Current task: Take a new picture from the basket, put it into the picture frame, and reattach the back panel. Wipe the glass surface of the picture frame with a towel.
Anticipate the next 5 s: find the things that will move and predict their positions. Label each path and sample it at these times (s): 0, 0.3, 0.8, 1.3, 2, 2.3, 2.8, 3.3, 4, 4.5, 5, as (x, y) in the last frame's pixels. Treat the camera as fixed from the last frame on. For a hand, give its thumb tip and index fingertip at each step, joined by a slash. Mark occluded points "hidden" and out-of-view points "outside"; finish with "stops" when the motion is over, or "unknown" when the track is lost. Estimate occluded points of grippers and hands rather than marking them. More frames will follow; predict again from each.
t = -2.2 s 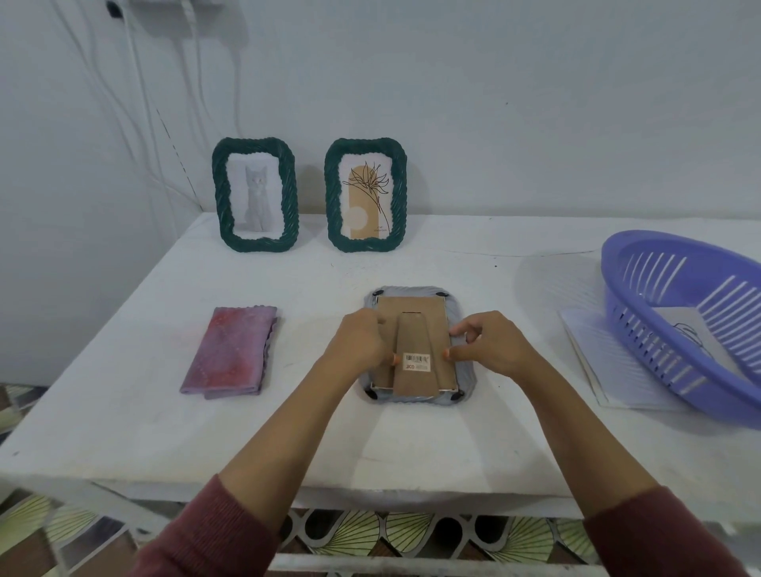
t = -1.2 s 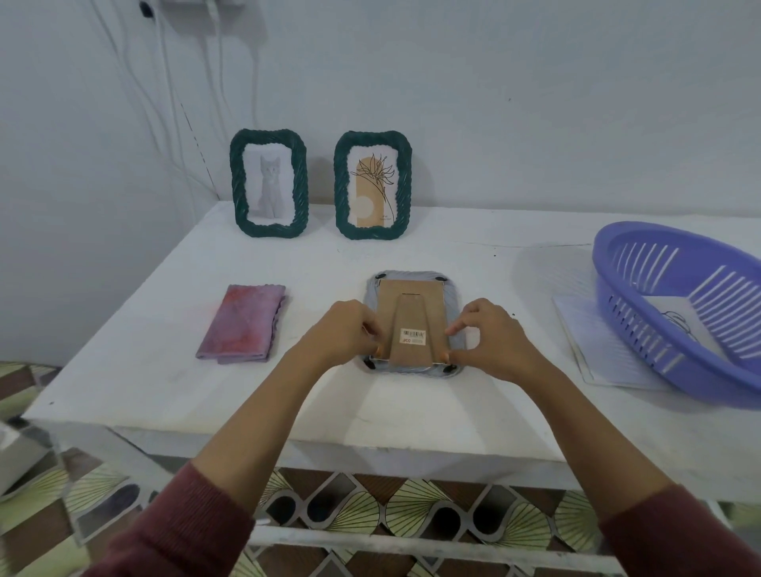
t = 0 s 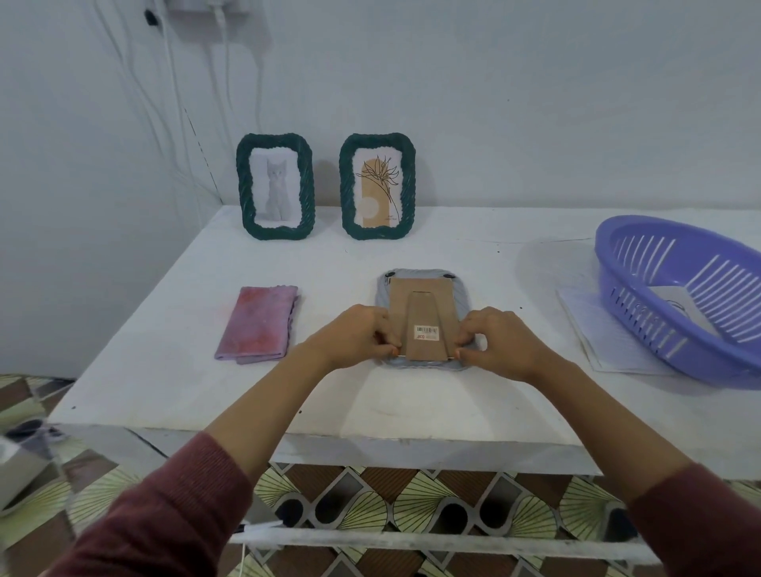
gray picture frame: (423, 318) (423, 318) (423, 318) (423, 318) (423, 318) (423, 318) (425, 322) (471, 289) (415, 325) stops
pink-purple towel: (258, 324) (258, 324) (258, 324) (258, 324) (258, 324) (258, 324) (258, 324) (258, 324) (258, 324) (259, 316) (361, 252)
left hand: (392, 350)/(394, 348) (384, 298)/(392, 299) (393, 276)/(397, 270) (395, 281)/(394, 275) (380, 288)/(380, 297) (388, 301)/(389, 309) (377, 313)/(386, 310) (402, 260)/(406, 258) (374, 306)/(378, 313) (292, 314)/(259, 294) (361, 265)/(392, 251)
right hand: (458, 352)/(461, 347) (460, 310)/(455, 306) (448, 282)/(443, 274) (448, 281)/(443, 280) (463, 293)/(460, 294) (454, 303)/(458, 308) (463, 324)/(462, 307) (470, 246)/(461, 239) (452, 313)/(459, 291) (453, 314)/(460, 291) (406, 274)/(403, 269)

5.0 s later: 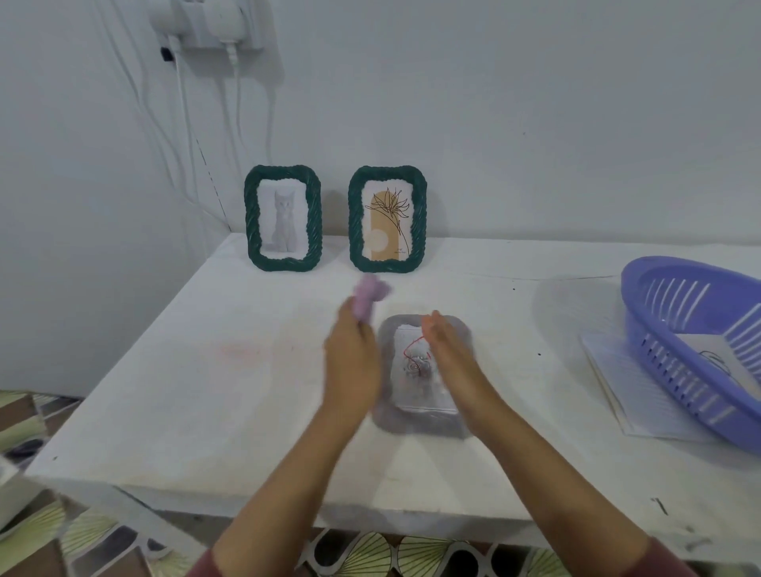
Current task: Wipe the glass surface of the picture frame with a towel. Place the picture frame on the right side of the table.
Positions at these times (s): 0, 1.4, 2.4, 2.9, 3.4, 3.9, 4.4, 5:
pink-purple towel: (366, 300) (467, 357) (459, 388) (464, 378) (391, 339) (237, 346) (228, 360) (214, 364)
left hand: (366, 312)/(399, 297) (385, 339)/(387, 316) (384, 339)/(386, 318) (383, 340)/(384, 318) (420, 334)/(389, 284) (246, 372)/(243, 330) (259, 359)/(238, 329) (389, 373)/(385, 358)
right hand: (415, 322)/(412, 313) (459, 367)/(447, 357) (424, 430)/(404, 400) (444, 409)/(420, 389) (388, 308)/(370, 314) (339, 312)/(341, 314) (453, 362)/(464, 337) (465, 370)/(475, 376)

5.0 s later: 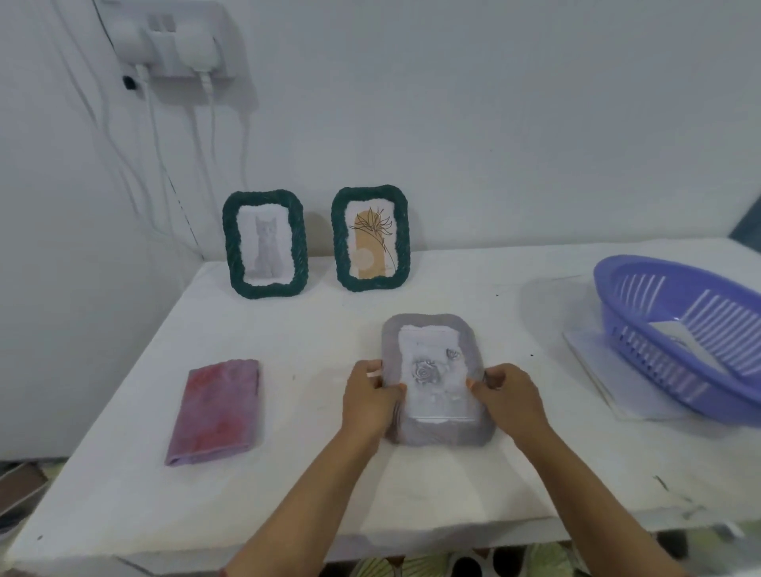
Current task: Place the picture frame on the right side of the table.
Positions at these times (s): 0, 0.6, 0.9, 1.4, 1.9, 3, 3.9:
gray picture frame: (435, 378) (477, 232) (478, 221) (482, 229) stops
left hand: (398, 390)/(394, 376) (438, 257)/(428, 233) (444, 244)/(440, 221) (452, 249)/(444, 230) (454, 257)/(442, 236) stops
right hand: (469, 378)/(479, 382) (499, 252)/(497, 239) (496, 242)/(492, 228) (501, 248)/(499, 234) (501, 263)/(512, 243) (504, 261)/(513, 245) (533, 205)/(488, 219)

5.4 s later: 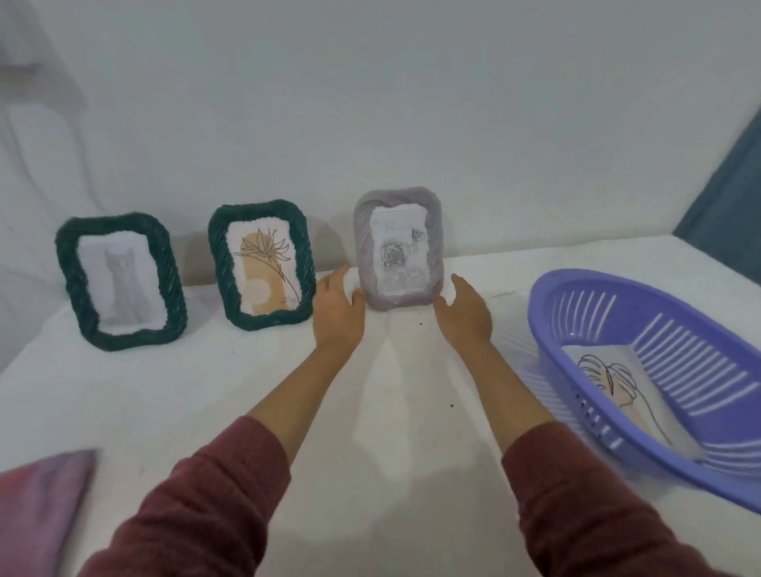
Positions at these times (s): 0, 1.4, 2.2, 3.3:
purple plastic basket: (654, 381) (660, 375) (672, 380) (639, 369)
stack of white picture sheets: hidden (570, 443) (548, 345) (642, 406)
left hand: (356, 287)/(342, 266) (557, 439)/(537, 421) (541, 359)/(534, 348) (617, 395)/(590, 346)
right hand: (440, 291)/(456, 272) (674, 466)/(629, 404) (651, 481)/(639, 389) (668, 400)/(672, 390)

